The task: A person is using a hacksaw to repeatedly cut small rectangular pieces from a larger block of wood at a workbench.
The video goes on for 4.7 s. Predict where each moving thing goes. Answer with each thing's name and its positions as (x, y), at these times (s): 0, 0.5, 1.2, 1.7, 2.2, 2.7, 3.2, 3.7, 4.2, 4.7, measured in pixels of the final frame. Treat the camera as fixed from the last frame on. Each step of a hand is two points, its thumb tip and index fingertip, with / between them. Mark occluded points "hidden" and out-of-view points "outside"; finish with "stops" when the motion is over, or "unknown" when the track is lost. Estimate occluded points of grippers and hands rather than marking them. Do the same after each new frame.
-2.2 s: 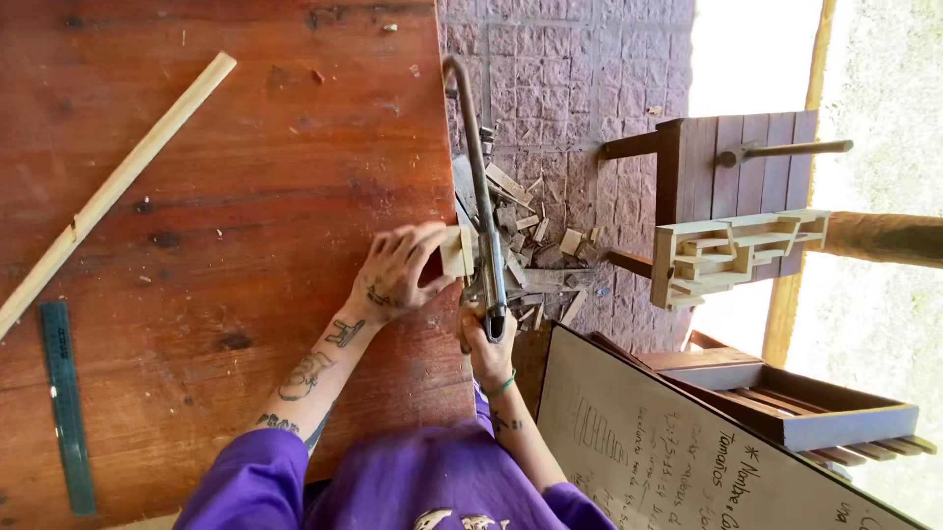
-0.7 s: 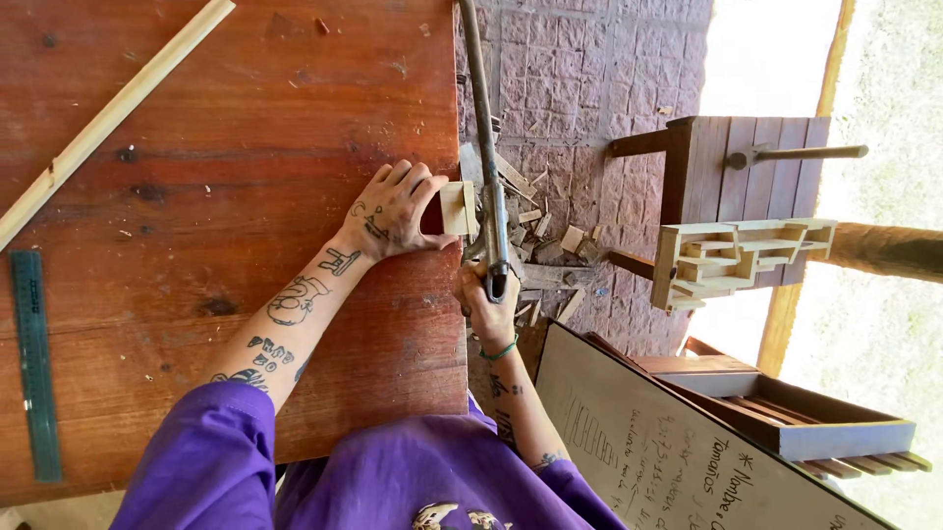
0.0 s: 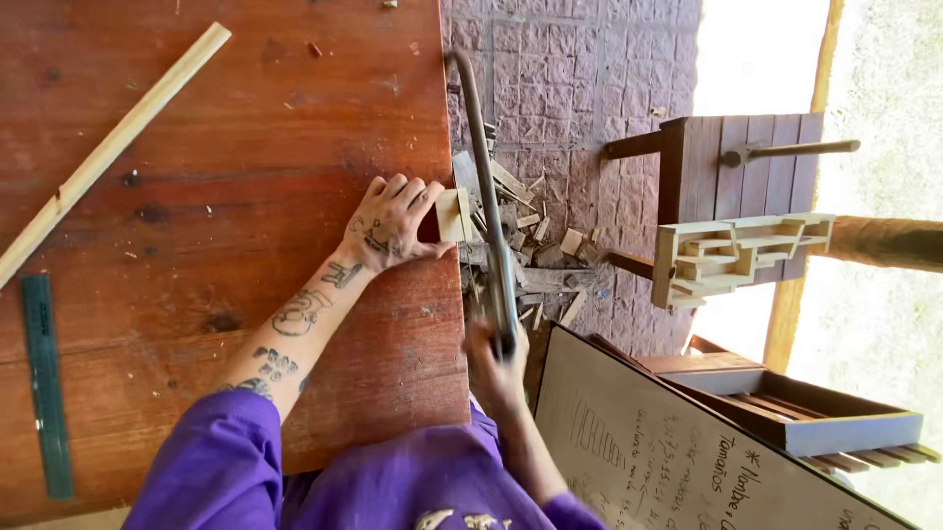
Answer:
metal hacksaw: (488, 206) (475, 163) (478, 154) (477, 165) (475, 158) (480, 180) (473, 156) (480, 175) (483, 169) (473, 152)
left hand: (445, 241)/(435, 186) (448, 243)/(436, 189) (446, 246)/(434, 190) (421, 168)/(413, 138) (418, 161)/(410, 131) (415, 173)/(411, 133) (415, 173)/(426, 133) (411, 176)/(430, 138) (411, 167)/(429, 133) (411, 168)/(426, 131)
right hand: (469, 317)/(472, 336) (464, 275)/(469, 294) (465, 262)/(464, 272) (457, 274)/(460, 289) (453, 275)/(457, 293) (463, 298)/(463, 324) (464, 253)/(466, 276) (468, 286)/(467, 306) (469, 264)/(474, 287) (459, 265)/(460, 284)

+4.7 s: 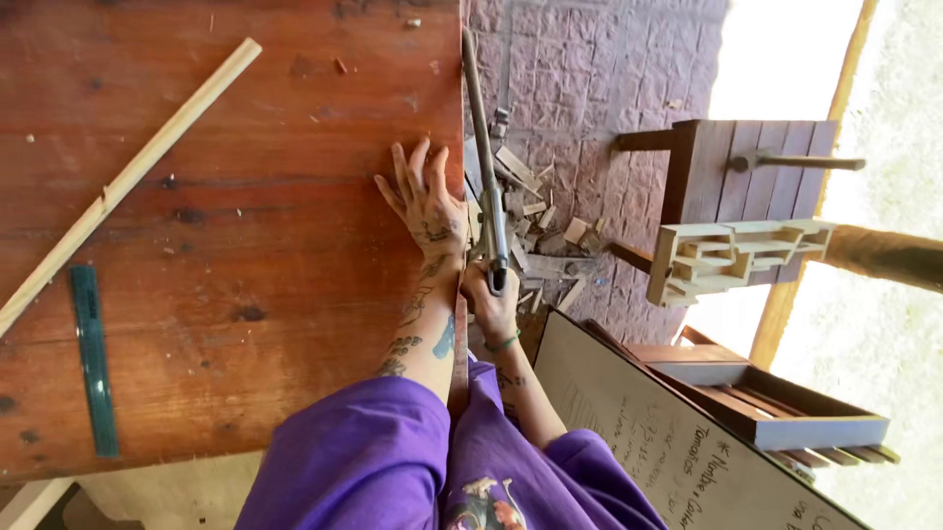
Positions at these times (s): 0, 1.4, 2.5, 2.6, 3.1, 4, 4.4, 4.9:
metal hacksaw: (485, 165) (500, 228) (504, 245) (491, 186) (497, 175) (508, 236) (496, 207) (488, 170)
right hand: (466, 269)/(466, 287) (468, 338)/(471, 350) (475, 354)/(482, 362) (470, 301)/(474, 315) (472, 291)/(469, 306) (483, 342)/(486, 362) (470, 316)/(467, 341) (466, 279)/(465, 292)

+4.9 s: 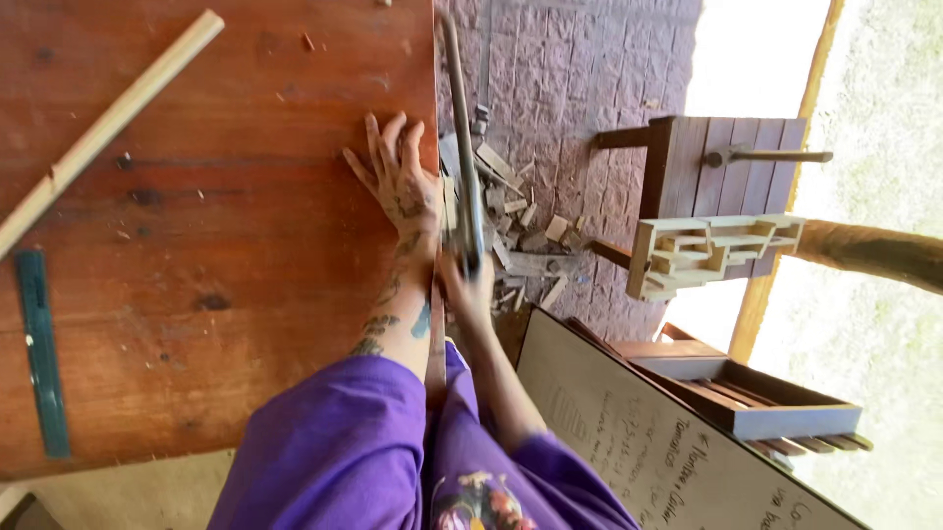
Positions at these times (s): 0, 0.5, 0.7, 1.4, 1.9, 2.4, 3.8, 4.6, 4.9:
metal hacksaw: (464, 155) (477, 151) (478, 250) (479, 236) (479, 155) (459, 135) (625, 207) (554, 262) (550, 271)
small wood block: (446, 202) (454, 197) (456, 208) (448, 205) (455, 205) (439, 193) (392, 203) (433, 225) (430, 220)
left hand: (405, 145)/(424, 127) (410, 147)/(428, 128) (410, 143)/(428, 125) (404, 139)/(427, 120) (427, 144)/(436, 127) (411, 139)/(417, 116) (393, 213)/(381, 207) (427, 235)/(414, 207) (421, 234)/(414, 205)
right hand: (442, 266)/(442, 280) (453, 271)/(449, 293) (452, 346)/(455, 356) (453, 333)/(453, 353) (449, 241)/(449, 260) (442, 235)/(444, 253) (587, 324)/(588, 337) (539, 363)/(543, 377) (536, 368)/(539, 382)

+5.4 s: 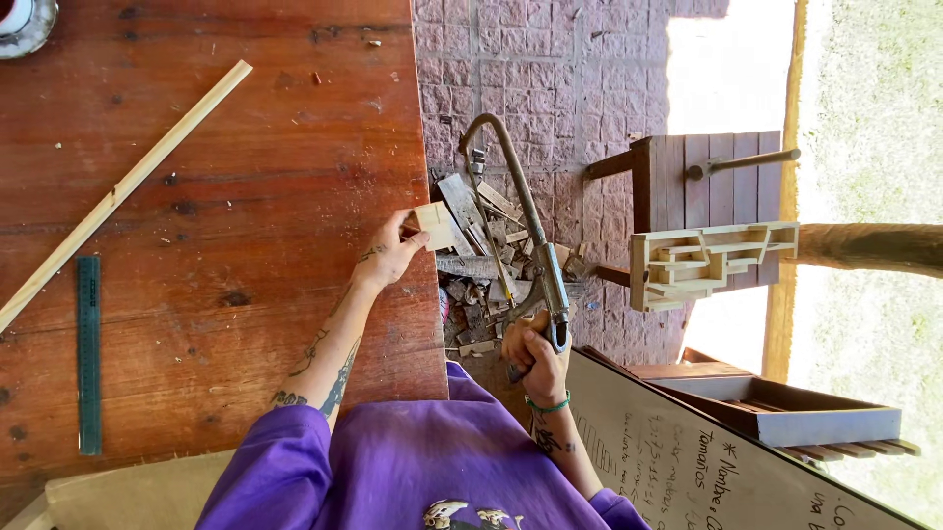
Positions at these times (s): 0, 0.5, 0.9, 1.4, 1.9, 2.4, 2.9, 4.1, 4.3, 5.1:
metal hacksaw: (528, 238) (498, 237) (479, 231) (473, 233) (473, 235) (474, 235) (456, 212) (451, 193) (456, 218) (458, 210)
left hand: (429, 232)/(417, 213) (401, 201)/(406, 191) (406, 192)/(419, 173) (410, 191)/(422, 177) (412, 185)/(424, 173) (420, 183)/(432, 170) (411, 179)/(420, 166) (409, 165)/(418, 148) (412, 171)/(419, 148) (417, 159)/(423, 148)
right hand: (524, 331)/(531, 346) (487, 331)/(492, 347) (473, 332)/(479, 350) (468, 344)/(476, 360) (467, 346)/(474, 361) (468, 345)/(476, 362) (445, 312)/(452, 327) (437, 306)/(442, 324) (443, 317)/(455, 330) (434, 307)/(438, 320)

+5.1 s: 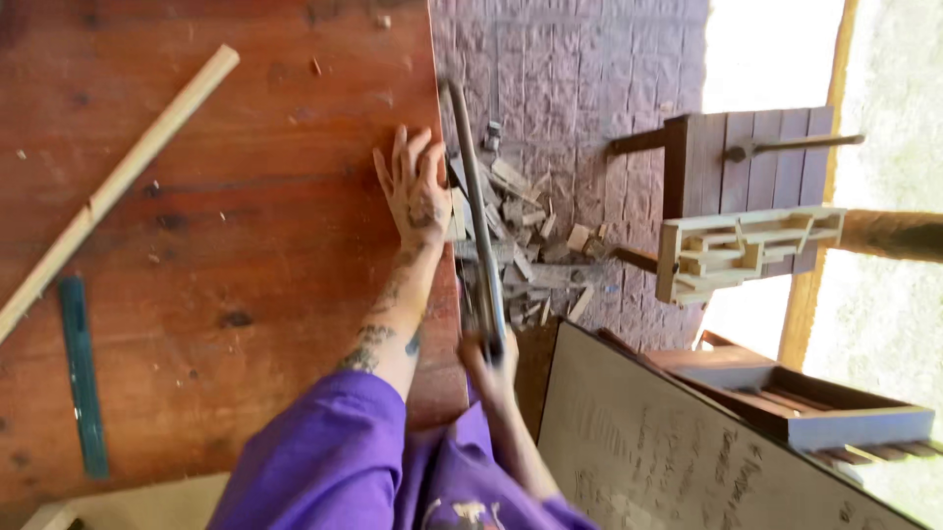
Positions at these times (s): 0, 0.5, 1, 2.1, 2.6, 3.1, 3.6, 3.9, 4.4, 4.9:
metal hacksaw: (479, 221) (459, 163) (473, 197) (471, 179) (491, 256) (468, 171) (490, 172) (470, 163) (459, 155) (457, 142)
left hand: (430, 158)/(437, 146) (431, 170)/(434, 149) (423, 161)/(436, 146) (421, 161)/(431, 145) (423, 159)/(429, 136) (431, 169)/(436, 151) (407, 169)/(426, 142) (410, 177)/(427, 155) (417, 161)/(431, 148) (418, 160)/(432, 145)
right hand: (453, 332)/(457, 347) (449, 269)/(453, 289) (463, 311)/(465, 331) (462, 297)/(462, 315) (477, 356)/(480, 377) (457, 290)/(457, 306) (463, 274)/(464, 293) (452, 263)/(456, 274) (443, 258)/(446, 270) (445, 259)/(453, 274)

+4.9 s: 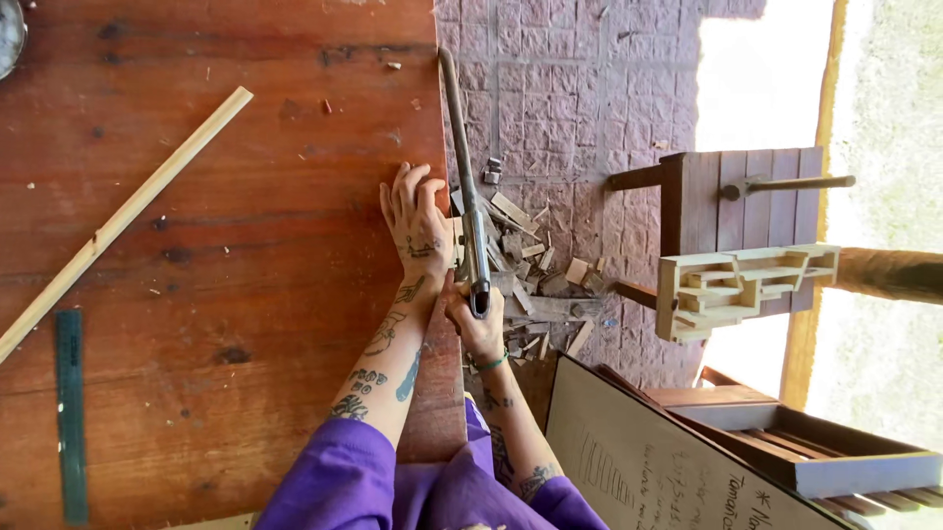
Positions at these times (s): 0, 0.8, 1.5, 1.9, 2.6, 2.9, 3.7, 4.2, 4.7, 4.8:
metal hacksaw: (467, 187) (481, 218) (470, 193) (477, 194) (469, 202) (472, 203) (472, 188) (491, 269) (490, 304) (484, 243)
left hand: (429, 202)/(443, 189) (435, 200)/(445, 184) (425, 202)/(439, 180) (430, 200)/(441, 180) (423, 200)/(442, 178) (423, 197)/(441, 177) (422, 191)/(436, 174) (433, 192)/(447, 176) (432, 185)/(443, 168) (430, 185)/(441, 166)
right hand: (452, 299)/(460, 315) (463, 342)/(467, 364) (458, 307)/(458, 329) (459, 310)/(457, 329) (458, 311)/(455, 328) (455, 315)/(455, 337) (455, 285)/(456, 302) (476, 379)/(486, 400) (474, 407)/(473, 433) (464, 360)/(467, 380)

